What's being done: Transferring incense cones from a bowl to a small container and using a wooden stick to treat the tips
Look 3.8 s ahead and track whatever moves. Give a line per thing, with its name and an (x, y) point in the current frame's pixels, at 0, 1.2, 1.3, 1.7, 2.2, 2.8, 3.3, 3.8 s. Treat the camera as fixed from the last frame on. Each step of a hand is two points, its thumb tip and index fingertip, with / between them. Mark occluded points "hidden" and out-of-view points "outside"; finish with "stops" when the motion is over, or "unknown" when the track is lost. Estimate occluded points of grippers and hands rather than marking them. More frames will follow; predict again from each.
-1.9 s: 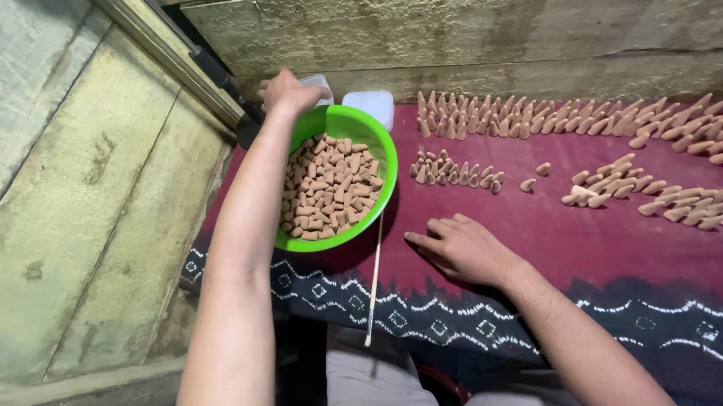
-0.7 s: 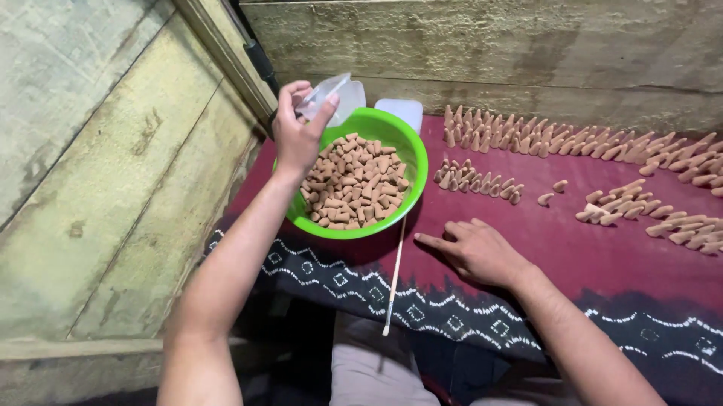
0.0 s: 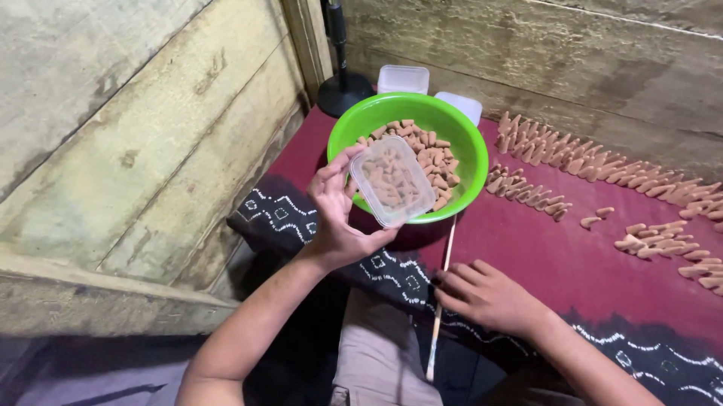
small clear plastic container: (392, 182) (453, 88) (453, 105) (444, 119) (467, 207) (502, 269) (500, 271) (499, 275)
long wooden-handled brush: (442, 295) (579, 141) (580, 131) (545, 138) (569, 266) (576, 386) (573, 378) (575, 363)
left hand: (401, 224)/(340, 168) (419, 70)/(461, 64) (427, 77)/(463, 83) (408, 78)/(456, 96) (440, 185)/(471, 179) (475, 234)/(511, 236) (476, 235)/(510, 243) (475, 236)/(510, 246)
right hand: (450, 299)/(441, 293) (579, 146)/(571, 135) (588, 144)/(576, 128) (569, 134)/(555, 135) (536, 247)/(532, 239) (553, 322)/(554, 327) (543, 308)/(542, 322) (538, 301)/(536, 310)

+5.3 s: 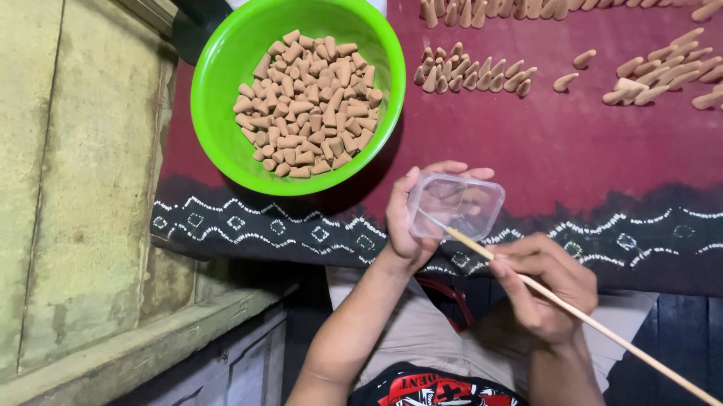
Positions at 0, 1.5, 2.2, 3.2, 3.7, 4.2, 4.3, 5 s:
long wooden-handled brush: (568, 308) (545, 312) (534, 308) (538, 301) (530, 300) (530, 297) (526, 300) (551, 301)
right hand: (499, 254)/(502, 260) (488, 254)/(493, 265) (493, 253)/(500, 271) (503, 250)/(512, 266) (494, 249)/(505, 265) (505, 243)/(513, 261) (500, 243)/(508, 262) (530, 248)/(532, 263)

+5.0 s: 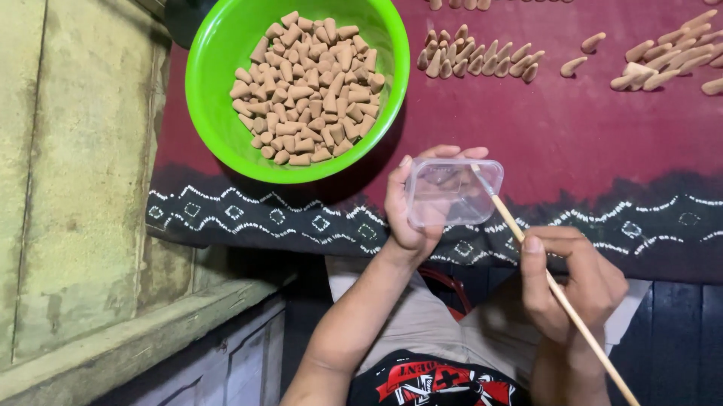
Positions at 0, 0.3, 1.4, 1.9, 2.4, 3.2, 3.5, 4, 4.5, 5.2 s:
long wooden-handled brush: (556, 289) (520, 291) (548, 291) (558, 293) (561, 295) (564, 291) (560, 293) (563, 296) stops
right hand: (535, 236)/(537, 251) (498, 238)/(496, 240) (518, 239)/(511, 243) (533, 239)/(520, 247) (535, 239)/(521, 243) (538, 242)/(527, 245) (533, 242)/(522, 245) (541, 251)/(530, 248) (542, 248)/(529, 249) (533, 254)/(520, 252)

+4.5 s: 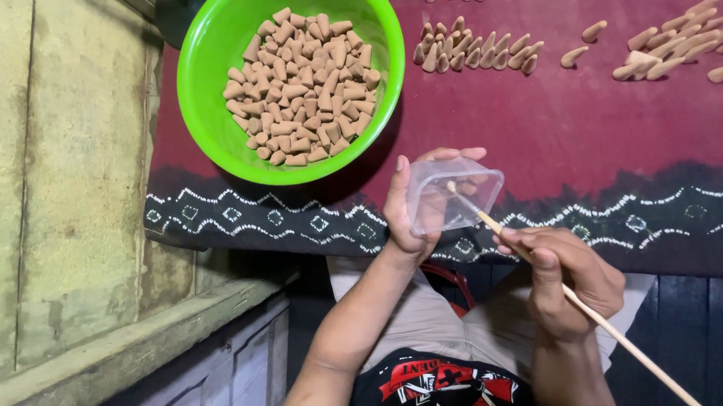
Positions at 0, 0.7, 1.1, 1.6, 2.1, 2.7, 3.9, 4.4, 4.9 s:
long wooden-handled brush: (568, 293) (566, 298) (560, 293) (557, 298) (547, 298) (541, 288) (528, 296) (541, 300) (544, 301)
right hand: (543, 246)/(530, 248) (534, 253)/(521, 250) (527, 253)/(512, 249) (519, 257)/(506, 249) (516, 254)/(502, 251) (506, 248)/(494, 241) (499, 253)/(490, 250) (515, 255)/(500, 251) (512, 251)/(498, 247)

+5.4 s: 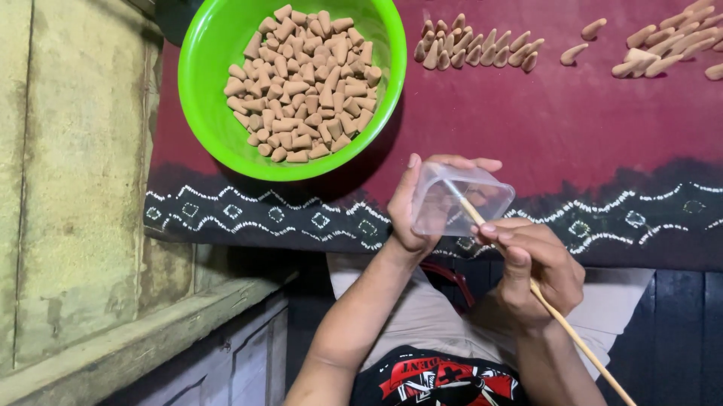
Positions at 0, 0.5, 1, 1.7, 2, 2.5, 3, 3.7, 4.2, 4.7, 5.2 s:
small clear plastic container: (461, 200) (457, 196) (458, 196) (456, 195) (455, 194) (453, 193) (453, 194) (460, 196) (472, 207) (467, 206) (476, 204)
long wooden-handled brush: (538, 293) (539, 291) (563, 295) (563, 292) (568, 291) (569, 295) (571, 295) (541, 293) (550, 291) (562, 289) (553, 288)
left hand: (409, 153)/(468, 163) (405, 154)/(465, 161) (407, 155)/(465, 165) (405, 155)/(463, 163) (404, 154)/(461, 162) (400, 155)/(459, 162) (399, 155)/(458, 163) (405, 154)/(464, 160) (433, 155)/(492, 174) stops
right hand: (507, 248)/(494, 241) (513, 245)/(501, 239) (525, 238)/(513, 235) (540, 241)/(531, 236) (546, 239)/(537, 235) (547, 237)/(537, 234) (547, 239)/(535, 235) (527, 239)/(516, 236) (521, 238)/(505, 232) (537, 246)/(525, 238) (533, 249)/(525, 241)

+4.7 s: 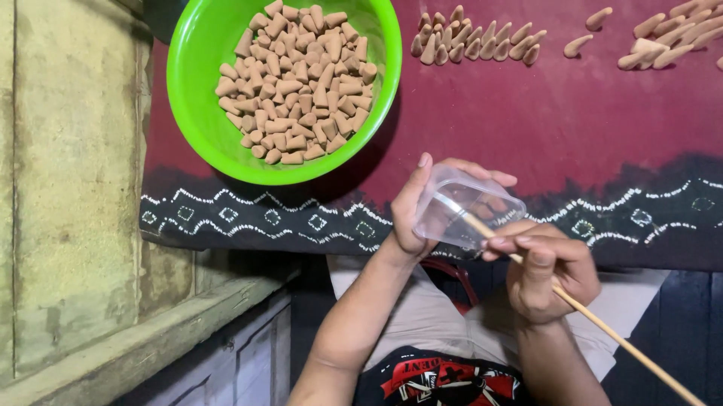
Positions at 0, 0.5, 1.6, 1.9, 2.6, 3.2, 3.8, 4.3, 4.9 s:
small clear plastic container: (467, 209) (475, 208) (486, 199) (471, 204) (467, 208) (460, 201) (466, 204) (470, 209) (491, 223)
long wooden-handled brush: (565, 297) (555, 296) (592, 309) (595, 292) (589, 316) (581, 317) (551, 320) (569, 312) (562, 324)
left hand: (427, 155)/(487, 178) (431, 155)/(489, 176) (452, 175)/(484, 146) (420, 164)/(485, 160) (416, 167)/(485, 167) (401, 158)/(475, 163) (409, 164)/(484, 169) (413, 164)/(487, 174) (443, 175)/(512, 194)
right hand: (539, 252)/(527, 242) (535, 255)/(527, 246) (563, 242)/(547, 240) (568, 241)/(550, 241) (567, 253)/(549, 256) (543, 247)/(526, 252) (525, 268)/(512, 263) (558, 275)/(547, 261) (532, 268)/(519, 261)

